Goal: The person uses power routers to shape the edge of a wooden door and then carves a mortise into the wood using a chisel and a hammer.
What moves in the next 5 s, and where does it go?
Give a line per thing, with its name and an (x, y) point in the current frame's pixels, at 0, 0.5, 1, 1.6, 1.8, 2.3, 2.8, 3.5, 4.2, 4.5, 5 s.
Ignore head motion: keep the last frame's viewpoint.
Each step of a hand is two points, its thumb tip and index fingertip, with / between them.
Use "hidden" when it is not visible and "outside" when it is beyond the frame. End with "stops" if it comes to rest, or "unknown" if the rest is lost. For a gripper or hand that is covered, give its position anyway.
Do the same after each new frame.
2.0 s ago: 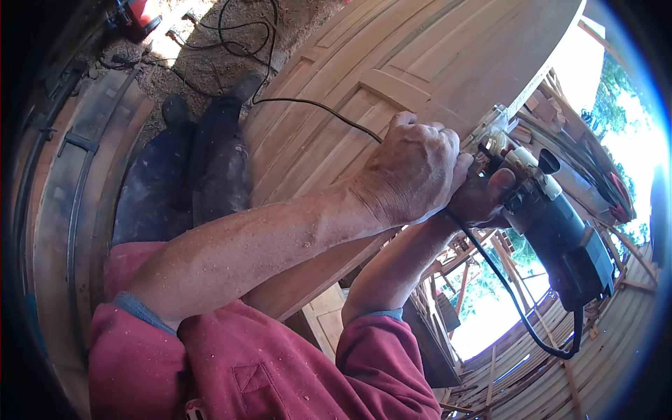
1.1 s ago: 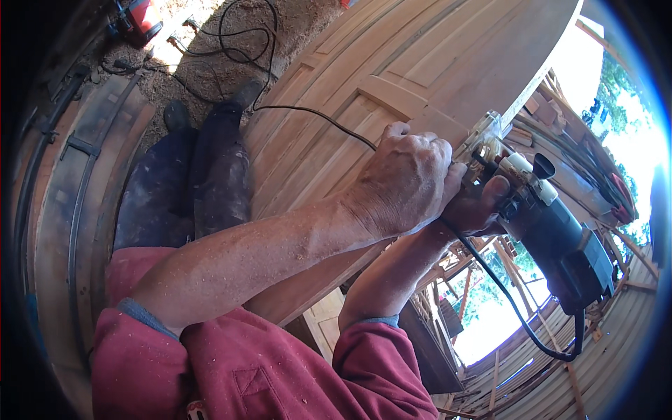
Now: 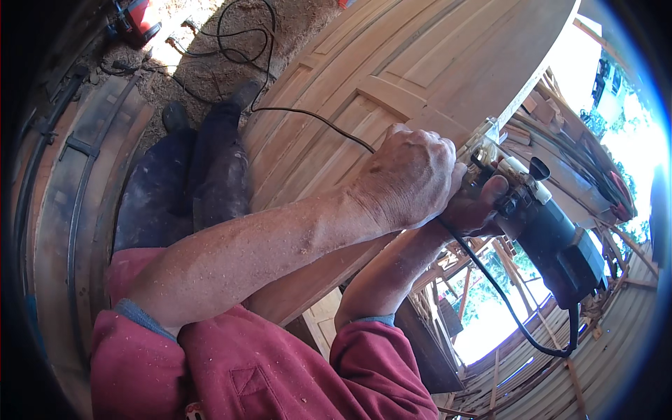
teal corded trim router: (538, 224) (540, 223) (543, 220) (544, 220) (544, 219) (543, 220) (547, 216) (549, 216) (543, 218) (540, 221) (524, 239)
left hand: (461, 170)/(432, 167) (464, 168)/(436, 166) (467, 166)/(440, 163) (467, 168)/(439, 163) (465, 167)/(435, 163) (461, 170)/(429, 170) (464, 164)/(434, 163) (463, 164)/(434, 163) (460, 165)/(429, 166) (455, 168)/(424, 169) (436, 187)/(409, 188)
right hand: (502, 178)/(524, 178) (507, 174)/(533, 179) (509, 172)/(532, 177) (506, 173)/(531, 179) (502, 169)/(528, 169) (499, 169)/(525, 172) (504, 163)/(534, 171) (501, 163)/(526, 159) (502, 170)/(528, 167) (493, 169)/(526, 173) (475, 196)/(507, 180)

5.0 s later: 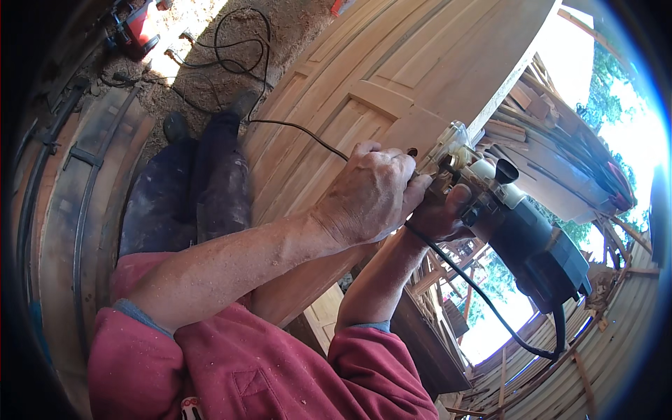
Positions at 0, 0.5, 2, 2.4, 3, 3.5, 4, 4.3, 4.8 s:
teal corded trim router: (512, 226) (488, 247) (529, 311) (517, 290) (474, 143) (423, 96) (440, 81) (451, 83) (446, 88)
left hand: (425, 181)/(399, 184) (402, 204)/(380, 206) (534, 314)/(557, 302) (547, 299)/(558, 304) (487, 103)/(520, 65) (456, 147)/(461, 126) (455, 148)/(459, 130) (454, 145)/(457, 128) (458, 151)/(461, 135)
right hand: (461, 187)/(494, 173) (432, 210)/(475, 190) (462, 241)/(472, 192) (420, 198)/(489, 205) (440, 146)/(456, 150) (403, 115)/(409, 109) (419, 95)/(420, 94) (415, 94)/(414, 98) (416, 89)/(415, 95)

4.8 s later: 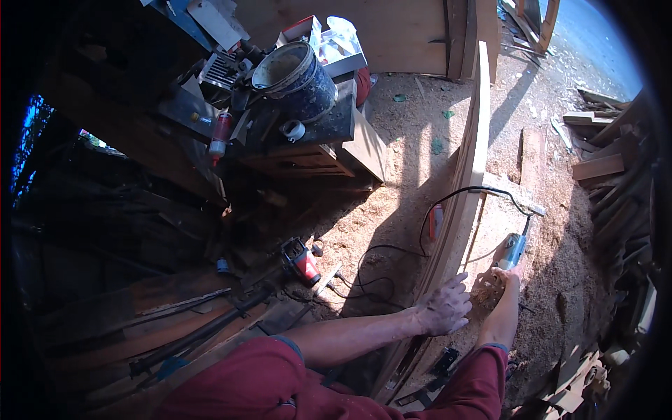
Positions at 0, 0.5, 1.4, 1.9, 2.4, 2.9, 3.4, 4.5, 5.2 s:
chisel with black wrapped handle: (447, 373) (447, 373) (426, 387) (295, 333) (401, 366) (391, 354) (386, 349) (325, 349) (330, 318)
left hand: (465, 323)/(463, 309) (462, 315)/(463, 302) (410, 408)/(437, 419) (300, 358)/(319, 325) (400, 393)/(403, 354) (394, 376)/(400, 348) (384, 372)/(395, 344) (326, 351)/(336, 356) (327, 309)/(337, 324)
right hand: (489, 276)/(496, 280) (532, 267)/(543, 267) (404, 400)/(426, 393) outside outside outside (385, 417)/(398, 418) (321, 413)/(334, 415) (322, 396)/(342, 396)

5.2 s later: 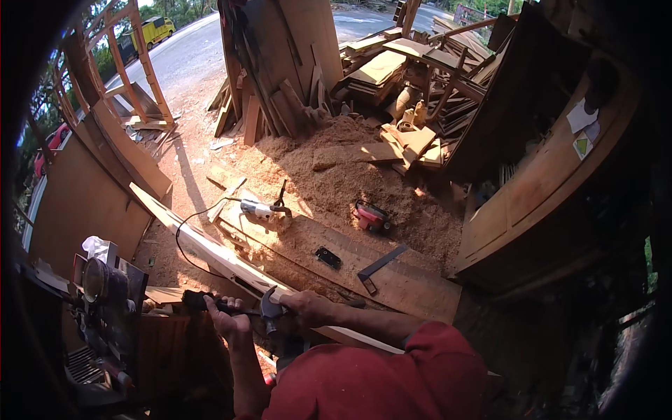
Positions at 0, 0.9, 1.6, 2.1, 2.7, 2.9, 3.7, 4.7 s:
chisel with black wrapped handle: (219, 306) (204, 314) (209, 279) (217, 275) (223, 271) (225, 270) (239, 270) (251, 289)
claw hammer: (275, 309) (298, 311) (343, 304) (341, 305) (340, 304) (341, 303) (320, 259) (218, 228)
left hand: (203, 296)/(217, 297) (191, 301)/(202, 304) (202, 270)/(208, 266) (223, 262)/(222, 265) (231, 260)/(230, 261) (233, 258)/(232, 259) (253, 261)/(248, 262) (261, 275)/(260, 279)
right hand: (286, 324)/(280, 306) (302, 318)/(301, 306) (346, 311)/(341, 306) (341, 313)/(342, 305) (339, 312)/(340, 305) (340, 312)/(344, 304) (319, 272)/(312, 256) (236, 245)/(215, 231)

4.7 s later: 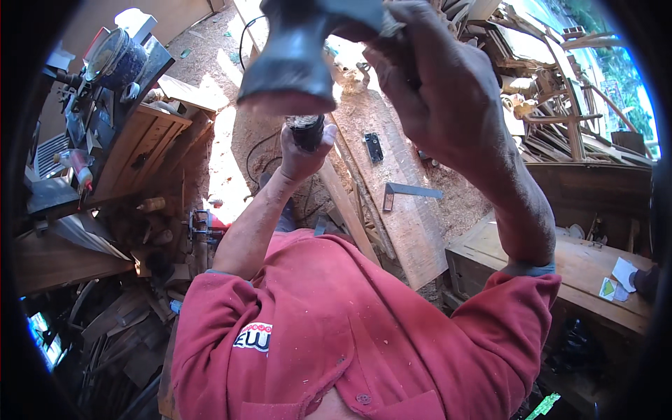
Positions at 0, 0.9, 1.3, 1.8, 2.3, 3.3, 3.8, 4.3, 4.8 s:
chisel with black wrapped handle: (307, 133) (275, 107) (277, 105) (301, 100) (307, 94) (309, 125) (289, 109) (289, 108) (283, 110)
claw hammer: (362, 37) (419, 194) (412, 190) (414, 179) (416, 149) (381, 65) (434, 172) (425, 177) (413, 183)
left hand: (331, 126)/(325, 129) (296, 99)/(290, 96) (299, 97)/(296, 97) (327, 98)/(324, 105) (335, 94)/(330, 92) (333, 118)/(328, 111) (320, 103)/(316, 108) (315, 103)/(312, 107) (309, 104)/(308, 108)
right hand: (374, 75)/(369, 35) (403, 192)/(408, 195) (397, 191)/(402, 193) (400, 183)/(405, 178) (401, 155)/(407, 148) (381, 97)/(394, 83) (422, 181)/(424, 183) (429, 184)/(422, 175) (416, 188)/(411, 176)

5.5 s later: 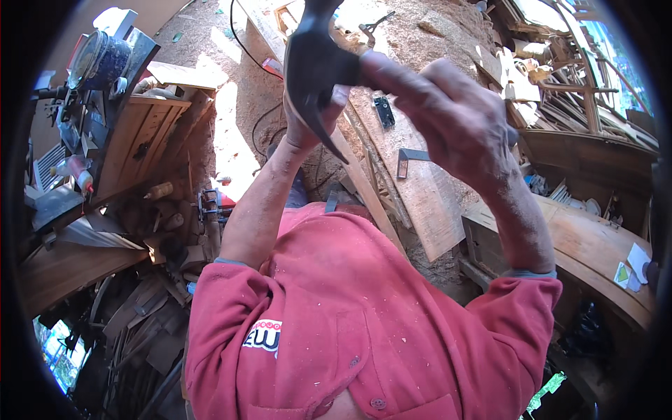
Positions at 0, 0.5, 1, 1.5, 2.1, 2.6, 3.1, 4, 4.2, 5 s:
chisel with black wrapped handle: (280, 91) (286, 97) (271, 91) (273, 87) (307, 93) (273, 90) (270, 91) (273, 88) (274, 87) (296, 81)
claw hammer: (357, 71) (371, 56) (416, 68) (412, 70) (424, 23) (399, 75) (385, 83) (382, 81) (386, 82) (359, 18)
left hand: (343, 90)/(334, 76) (322, 90)/(318, 84) (300, 77)/(295, 86) (300, 75)/(296, 82) (334, 90)/(326, 91) (297, 79)/(292, 84) (302, 83)/(295, 88) (301, 82)/(296, 87) (302, 79)/(296, 86) (320, 81)/(313, 80)
right hand: (407, 106)/(380, 58) (417, 97)/(384, 48) (425, 99)/(419, 52) (420, 98)/(414, 52) (408, 83)/(385, 39) (409, 107)/(396, 46) (396, 117)/(387, 60) (393, 115)/(382, 61) (393, 115)/(382, 62) (386, 74)/outside

